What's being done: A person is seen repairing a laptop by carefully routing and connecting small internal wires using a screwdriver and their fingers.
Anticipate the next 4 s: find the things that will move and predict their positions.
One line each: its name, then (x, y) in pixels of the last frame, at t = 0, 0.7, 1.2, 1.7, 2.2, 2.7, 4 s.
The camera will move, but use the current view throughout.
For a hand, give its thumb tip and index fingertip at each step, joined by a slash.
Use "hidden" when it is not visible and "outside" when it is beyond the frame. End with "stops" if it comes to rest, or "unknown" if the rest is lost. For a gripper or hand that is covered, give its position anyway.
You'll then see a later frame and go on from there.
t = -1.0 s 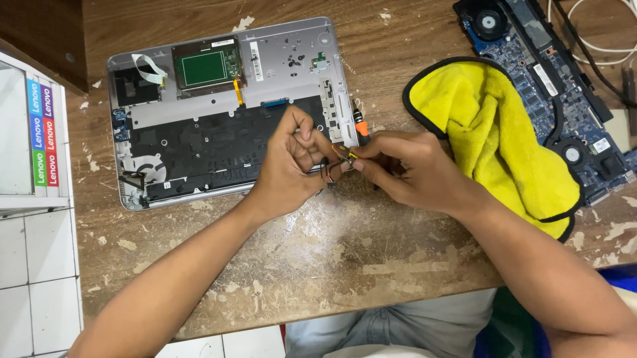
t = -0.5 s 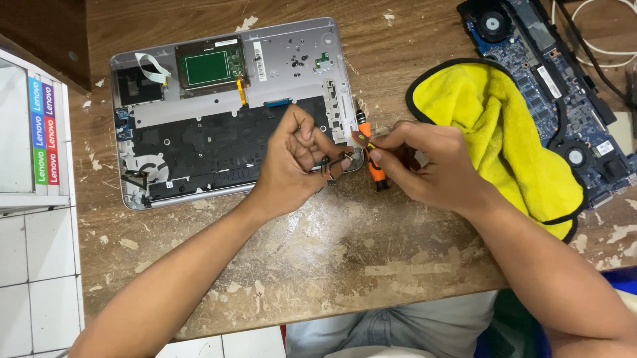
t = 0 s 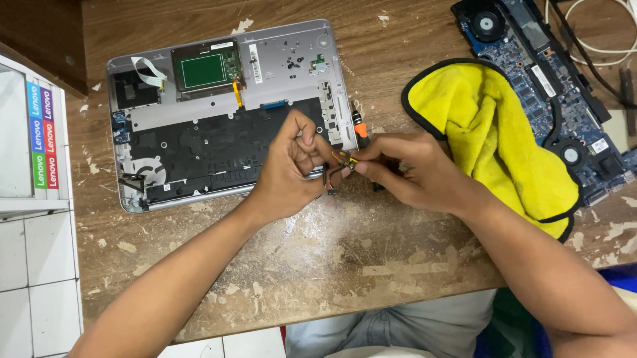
small yellow-handled brush: (351, 159) (361, 149) (354, 154) (353, 164) (358, 148) (350, 163) (353, 157)
right hand: (355, 163)/(352, 167) (365, 157)/(365, 159) (358, 160)/(357, 162) (358, 170)/(355, 173) (361, 157)/(361, 159) (354, 166)/(355, 172) (359, 161)/(358, 167)

